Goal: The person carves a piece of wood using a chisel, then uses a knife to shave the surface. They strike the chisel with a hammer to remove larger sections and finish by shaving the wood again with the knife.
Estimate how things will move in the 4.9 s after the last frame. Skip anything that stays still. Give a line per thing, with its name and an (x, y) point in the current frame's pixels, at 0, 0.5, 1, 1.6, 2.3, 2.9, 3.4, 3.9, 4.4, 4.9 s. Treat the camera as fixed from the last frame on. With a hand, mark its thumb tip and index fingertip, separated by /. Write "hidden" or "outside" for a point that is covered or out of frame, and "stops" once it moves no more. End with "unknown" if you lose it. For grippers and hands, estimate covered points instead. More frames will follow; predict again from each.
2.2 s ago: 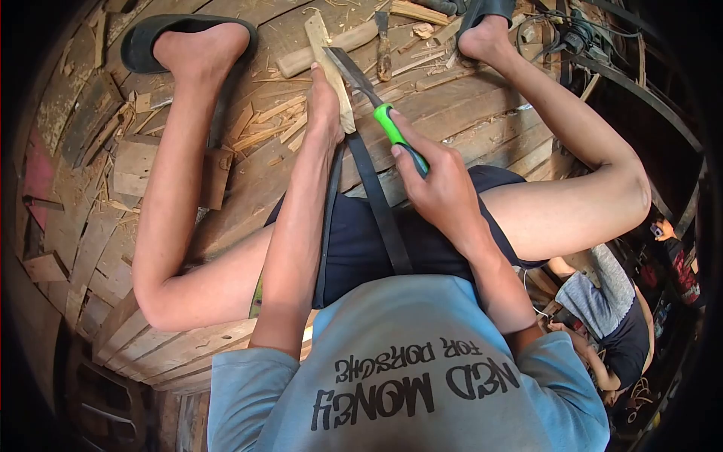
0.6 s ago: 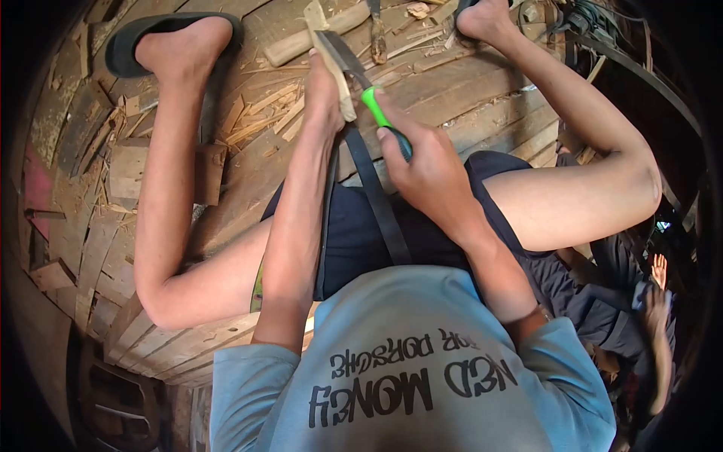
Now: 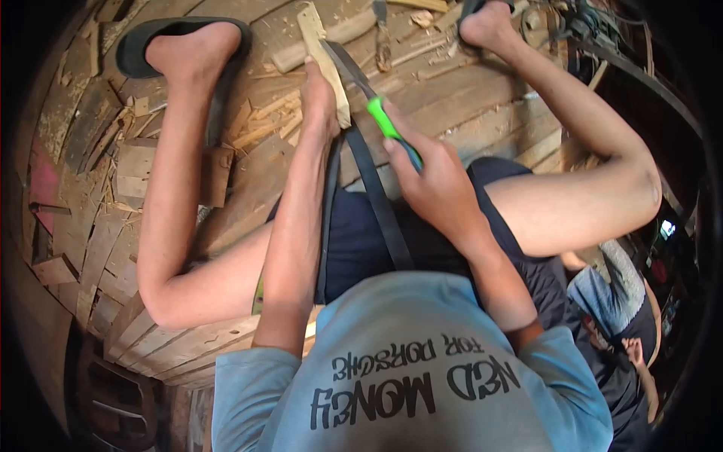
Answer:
green-handled chisel: (373, 102) (361, 76) (354, 72) (357, 72) (407, 93) (403, 83) (384, 69) (403, 85) (413, 86) (423, 98)
pale carved wood piece: (325, 64) (314, 53) (315, 49) (326, 48) (334, 50) (335, 50) (340, 52) stops
left hand: (305, 58)/(338, 74) (291, 44)/(330, 60) (292, 39)/(332, 50) (303, 44)/(341, 57) (313, 50)/(345, 60) (316, 46)/(342, 58) (317, 48)/(346, 61) (321, 47)/(348, 59) (324, 47)/(348, 64) (322, 54)/(345, 66)
right hand: (393, 143)/(386, 106) (383, 116)/(381, 86) (377, 113)/(376, 77) (381, 128)/(374, 95) (429, 145)/(422, 100) (437, 126)/(435, 90) (419, 102)/(411, 72) (437, 120)/(432, 89) (444, 120)/(439, 88) (445, 124)/(444, 100)

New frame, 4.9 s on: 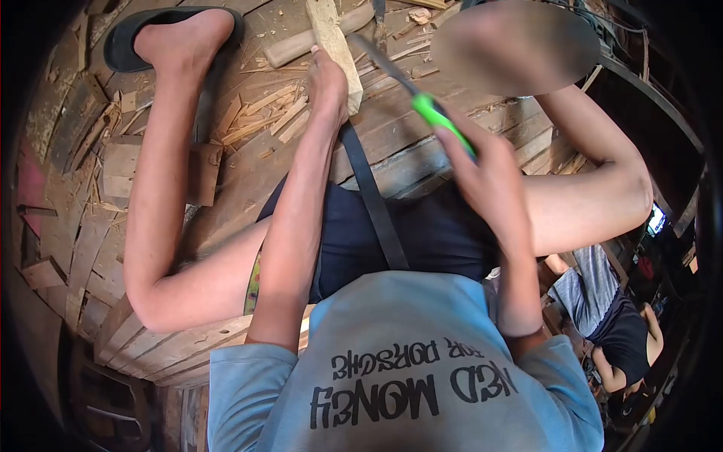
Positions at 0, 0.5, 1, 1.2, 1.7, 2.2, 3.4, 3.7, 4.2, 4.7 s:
green-handled chisel: (419, 99) (399, 87) (401, 87) (406, 93) (453, 104) (421, 99) (397, 92) (405, 100) (390, 94) (393, 98)
right hand: (440, 126)/(439, 102) (427, 117)/(429, 93) (412, 105)/(413, 89) (419, 115)/(421, 92) (474, 152)/(473, 118) (445, 137)/(442, 106) (420, 132)/(417, 102) (425, 137)/(423, 101) (413, 128)/(405, 100) (412, 136)/(407, 108)

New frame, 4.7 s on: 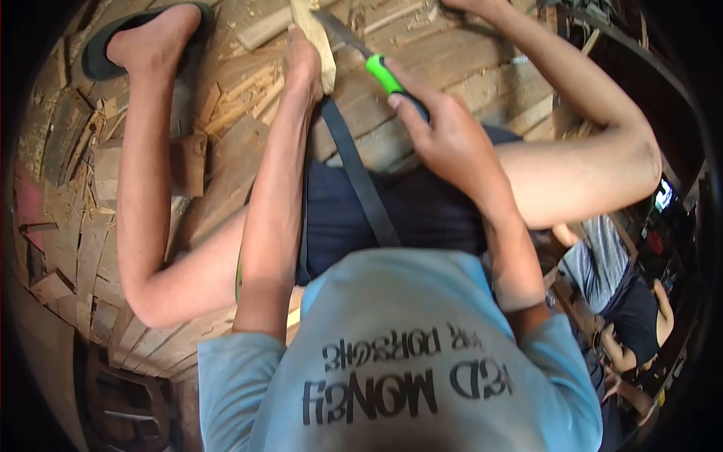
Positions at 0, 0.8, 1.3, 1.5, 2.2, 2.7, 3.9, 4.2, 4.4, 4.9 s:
green-handled chisel: (373, 62) (375, 52) (374, 63) (389, 64) (370, 67) (367, 63) (395, 54) (376, 65) (369, 64) (419, 33)
right hand: (397, 102)/(390, 72) (400, 86)/(395, 58) (395, 99)/(398, 70) (411, 101)/(414, 72) (384, 99)/(388, 64) (384, 97)/(385, 65) (410, 80)/(412, 55) (387, 91)/(388, 64) (379, 89)/(377, 65) (427, 61)/(424, 41)

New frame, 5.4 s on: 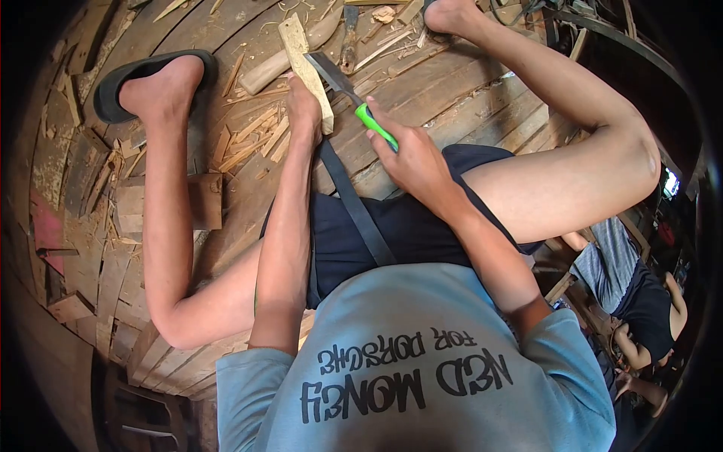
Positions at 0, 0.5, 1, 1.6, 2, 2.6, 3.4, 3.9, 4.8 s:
green-handled chisel: (361, 110) (373, 73) (353, 109) (350, 121) (346, 114) (321, 116) (309, 102) (355, 76) (364, 10)
pale carved wood piece: (307, 72) (274, 72) (246, 70) (257, 56) (262, 60) (258, 72) (259, 70) (275, 78) (272, 39)
left hand: (289, 70)/(319, 80) (256, 78)/(279, 85) (235, 76)/(245, 86) (239, 70)/(241, 84) (246, 70)/(258, 80) (246, 78)/(260, 92) (243, 84)/(280, 88) (256, 83)/(290, 92) (279, 66)/(263, 64)
right hand: (371, 134)/(372, 108) (386, 100)/(369, 83) (364, 134)/(363, 102) (363, 145)/(356, 107) (359, 137)/(353, 102) (333, 137)/(326, 104) (321, 114)/(317, 97) (395, 111)/(381, 74) (422, 22)/(409, 1)

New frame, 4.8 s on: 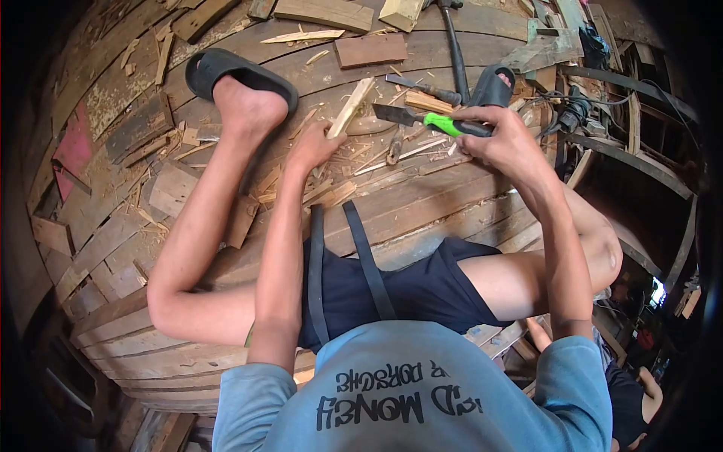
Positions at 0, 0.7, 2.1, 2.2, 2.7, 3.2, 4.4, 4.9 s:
green-handled chisel: (428, 120) (409, 90) (392, 61) (393, 65) (409, 71) (412, 54) (403, 44) (407, 46)
pale carved wood piece: (348, 111) (351, 95) (357, 90) (358, 91) (371, 90) (418, 99) stops
claw hammer: (453, 41) (453, 41) (453, 41) (453, 41) (453, 41) (453, 41) (544, 53) (531, 86)
left hand: (346, 136)/(332, 128) (329, 108)/(338, 94) (334, 105)/(337, 96) (335, 103)/(337, 96) (357, 101)/(350, 74) (440, 56)/(428, 56) (425, 46)/(408, 53) (429, 50)/(414, 51)
right hand: (463, 140)/(458, 121) (441, 100)/(435, 83) (402, 48)/(413, 49) (402, 47)/(408, 48) (392, 38)/(397, 32) outside (541, 82)/(531, 84) (541, 116)/(541, 115)

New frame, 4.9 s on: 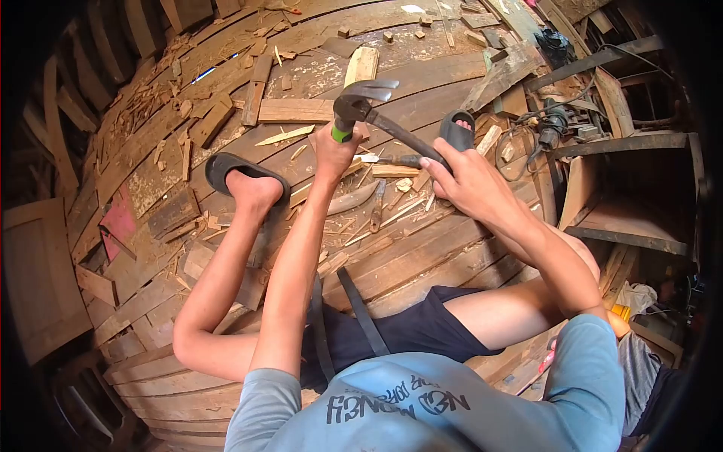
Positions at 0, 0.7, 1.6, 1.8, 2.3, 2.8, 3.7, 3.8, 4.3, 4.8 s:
green-handled chisel: (341, 133) (331, 144) (316, 128) (318, 124) (314, 128) (311, 137) (330, 242) (326, 247) (331, 256) (332, 259)
pale carved wood piece: (316, 186) (316, 186) (316, 186) (316, 186) (316, 186) (316, 186) (316, 186) (316, 186) (293, 210) (271, 219)
claw hammer: (404, 136) (421, 88) (382, 85) (381, 58) (371, 62) (372, 96) (413, 173) (415, 174) (408, 170) (408, 170)
left hand: (358, 131)/(349, 136) (348, 139)/(337, 147) (333, 125)/(327, 136) (334, 122)/(326, 133) (330, 127)/(326, 137) (330, 139)/(327, 149) (346, 227)/(332, 231) (357, 252)/(341, 251) (362, 279)/(363, 266) (326, 232)/(311, 215)
right hand: (431, 155)/(440, 153) (435, 121)/(434, 127) (401, 119)/(407, 121) (401, 98)/(412, 107) (383, 90)/(394, 105) (381, 124)/(391, 133) (412, 174)/(412, 187) (415, 175)/(418, 179) (345, 196)/(340, 186) (342, 201)/(341, 198)

